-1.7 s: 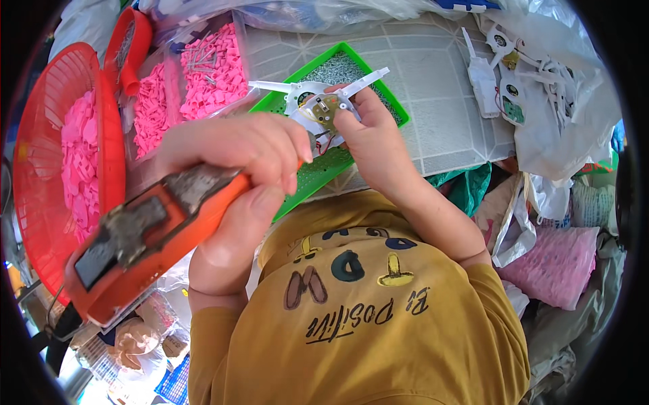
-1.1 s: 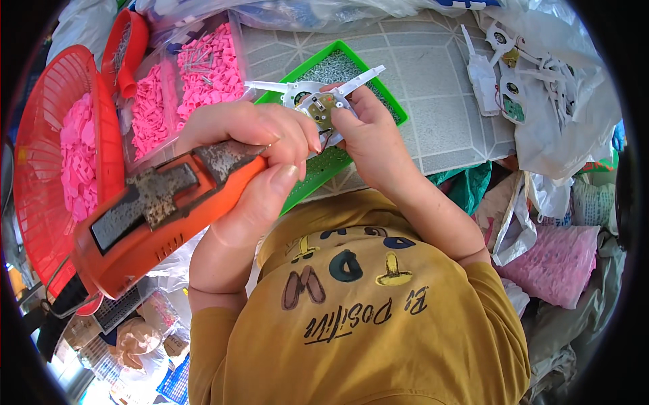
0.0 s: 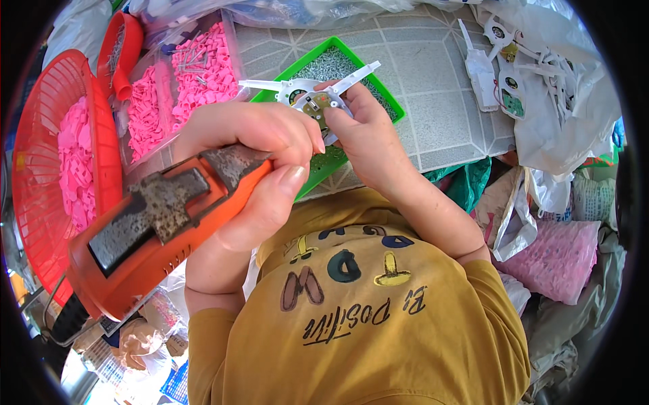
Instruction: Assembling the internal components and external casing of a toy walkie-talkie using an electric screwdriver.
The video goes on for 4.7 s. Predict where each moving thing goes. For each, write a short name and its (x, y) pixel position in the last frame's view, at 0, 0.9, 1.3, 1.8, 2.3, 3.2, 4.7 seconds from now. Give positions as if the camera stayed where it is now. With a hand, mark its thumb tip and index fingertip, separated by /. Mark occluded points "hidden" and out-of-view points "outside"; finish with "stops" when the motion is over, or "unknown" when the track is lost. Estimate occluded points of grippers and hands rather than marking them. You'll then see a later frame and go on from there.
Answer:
orange electric screwdriver: (172, 216) (184, 308) (163, 293) stops
white walkie-talkie body with circuit board: (318, 111) (344, 103) (404, 82) (408, 86) (392, 99) (371, 115) (371, 123)
white walkie-talkie front shell with speaker: (295, 94) (309, 90) (357, 72) (347, 73) (339, 125) (337, 138) (327, 134)
left hand: (294, 175)/(278, 123) (109, 295)/(221, 297) (298, 106)/(293, 82) (334, 92)/(342, 77) (334, 129)/(334, 127) (345, 98)/(345, 85) (349, 94)/(348, 88)
right hand: (324, 105)/(316, 85) (352, 104)/(349, 60) (418, 78)/(412, 49) (428, 74)/(406, 51) (401, 85)/(387, 67) (361, 107)/(349, 81) (358, 118)/(357, 94)

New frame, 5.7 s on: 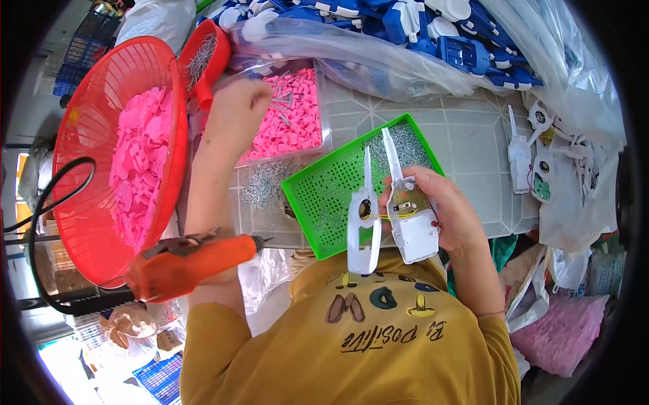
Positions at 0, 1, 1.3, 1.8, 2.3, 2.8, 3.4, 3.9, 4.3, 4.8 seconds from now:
orange electric screwdriver: (193, 265) (193, 265) (193, 265) (193, 265) (193, 265) (193, 265) (193, 265) (193, 265) (193, 265) (216, 209)
white walkie-talkie body with circuit board: (411, 215) (404, 220) (405, 222) (404, 222) (395, 220) (396, 222) (396, 224) (394, 224) (392, 227) (386, 228)
white walkie-talkie front shell with speaker: (364, 213) (361, 210) (363, 209) (366, 210) (363, 212) (363, 219) (365, 222) (363, 219) (363, 220) (349, 212)
small metal antenna spring: hidden hidden (283, 120) (285, 118) (364, 167) (379, 157) (380, 160) (381, 163) (386, 164) (380, 164)
left hand: (263, 100)/(266, 89) (276, 124)/(279, 115) (277, 127)/(280, 118) (286, 123)/(289, 118) (355, 171)/(361, 155) (372, 158)/(373, 147) (371, 159)/(374, 148) (371, 159)/(375, 147) (162, 249)/(175, 188) (264, 228)/(256, 176)
right hand: (417, 173)/(387, 175) (406, 177)/(378, 179) (403, 172)/(383, 174) (402, 173)/(382, 173) (388, 171)/(370, 174) (390, 169)/(370, 176) (388, 172)/(373, 182) (384, 175)/(373, 185) stops

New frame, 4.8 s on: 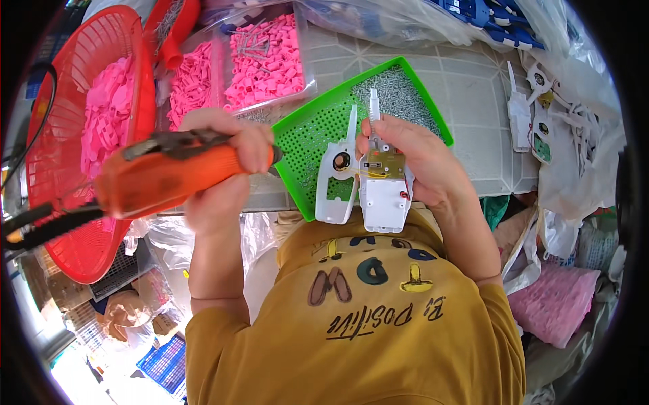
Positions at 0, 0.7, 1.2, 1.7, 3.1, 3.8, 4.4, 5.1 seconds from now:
orange electric screwdriver: (180, 170) (204, 214) (211, 215) (199, 256) (262, 224) (256, 225) (262, 209) (248, 194)
white walkie-talkie front shell with speaker: (340, 165) (346, 163) (344, 160) (347, 157) (347, 177) (350, 161) stops
left hand: (238, 187)/(225, 122) (284, 197)/(269, 182) (288, 199)/(274, 182) (282, 243)/(248, 214) (359, 223)/(352, 176) (355, 224)/(310, 163) (337, 208)/(333, 149) (322, 201)/(302, 139)

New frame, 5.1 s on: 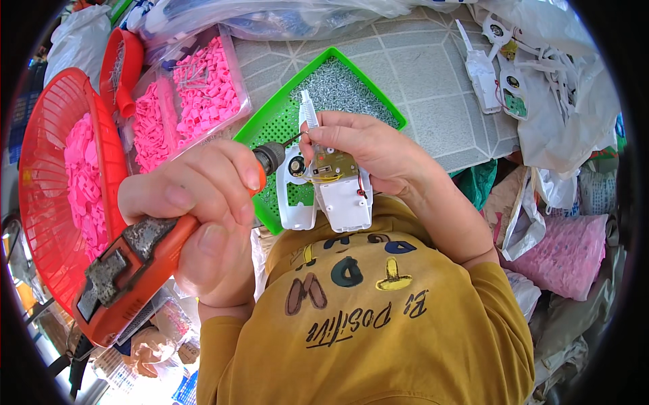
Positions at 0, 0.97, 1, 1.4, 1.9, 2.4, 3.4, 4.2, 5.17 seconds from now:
orange electric screwdriver: (154, 248) (145, 247) (146, 247) (153, 279) (166, 275) (173, 269) (190, 279) (180, 277) (205, 279)
white walkie-talkie front shell with speaker: (296, 172) (295, 172) (295, 172) (294, 171) (293, 183) (294, 184) (296, 184) (294, 185) (298, 181)
left hand: (220, 238)/(174, 197) (206, 245)/(157, 196) (208, 246)/(157, 197) (221, 274)/(157, 236) (261, 264)/(211, 233) (260, 258)/(220, 217) (280, 247)/(248, 218) (268, 252)/(226, 225) (291, 240)/(259, 213)
right hand: (310, 131)/(302, 144) (309, 135)/(302, 148) (309, 135)/(302, 148) (311, 129)/(302, 142) (311, 123)/(305, 146) (310, 124)/(304, 145) (322, 123)/(305, 133) (319, 132)/(302, 138) (321, 129)/(301, 134)

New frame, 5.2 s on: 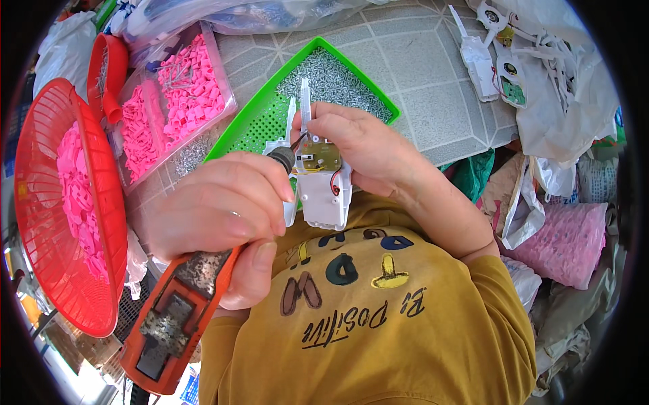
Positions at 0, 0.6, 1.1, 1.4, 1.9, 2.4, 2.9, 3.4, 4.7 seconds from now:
orange electric screwdriver: (191, 294) (184, 276) (136, 289) (173, 322) (153, 281) stops
white walkie-talkie body with circuit board: (323, 174) (319, 175) (326, 170) (351, 177) (354, 176) (347, 162) (354, 167) (361, 98) (308, 113)
white walkie-talkie front shell with speaker: (287, 180) (285, 138) (285, 176) (302, 164) (313, 173) (309, 166) (312, 171) (308, 120) (268, 153)
small metal antenna spring: (305, 104) (307, 105) (311, 100) (325, 86) (326, 91) (321, 86) (324, 92) (346, 12) (258, 57)
left hand: (275, 252)/(235, 228) (290, 231)/(246, 207) (210, 313)/(152, 260) (178, 355)/(250, 330) (318, 101)/(324, 88) (310, 86)/(316, 83) (322, 70)/(323, 74) (222, 34)/(220, 21) (221, 75)/(227, 52)
right hand: (308, 124)/(288, 130) (309, 128)/(290, 133) (322, 93)/(296, 121) (324, 109)/(310, 111) (329, 116)/(309, 125) (323, 115)/(307, 117) (340, 91)/(311, 103) (392, 41)/(332, 37) (318, 64)/(275, 79)

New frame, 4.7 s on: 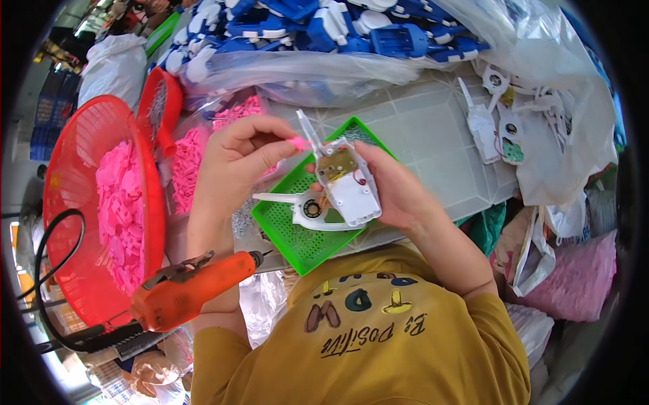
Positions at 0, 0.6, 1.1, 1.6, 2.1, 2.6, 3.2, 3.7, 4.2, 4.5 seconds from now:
white walkie-talkie body with circuit board: (345, 180) (349, 192) (352, 199) (354, 201) (359, 208) (366, 195) (370, 178) (365, 177) (385, 157) (386, 151)
white walkie-talkie front shell with speaker: (312, 209) (318, 205) (318, 205) (323, 217) (325, 231) (329, 218) (337, 206) (333, 199) (367, 183) (361, 204)
small metal antenna spring: (309, 132) hidden hidden hidden (327, 149) (345, 134) (351, 117) (349, 111) (363, 102) (349, 112)
pink plastic knob: (298, 144) (347, 161) (347, 161) (352, 166) (356, 159) (371, 146) (376, 129) (376, 130) (401, 132) (388, 141)
flat pink side button: hidden hidden hidden hidden hidden hidden hidden (314, 175) (355, 190) (351, 199)
left hand: (286, 146)/(290, 128) (341, 150)/(341, 145) (345, 148)/(344, 141) (339, 159)/(351, 150) (285, 133)/(284, 96) (196, 154)/(193, 150) (181, 155)/(178, 144) (305, 172)/(313, 150) (347, 189)/(354, 177) (347, 201)/(353, 191)
right hand: (355, 143)/(321, 151) (358, 150)/(327, 158) (350, 160)/(325, 162) (338, 192)/(326, 166) (357, 164)/(333, 172) (370, 147)/(346, 148) (380, 128)/(350, 135) (366, 137)/(343, 139) (380, 150)/(369, 124) (376, 153)/(362, 126)

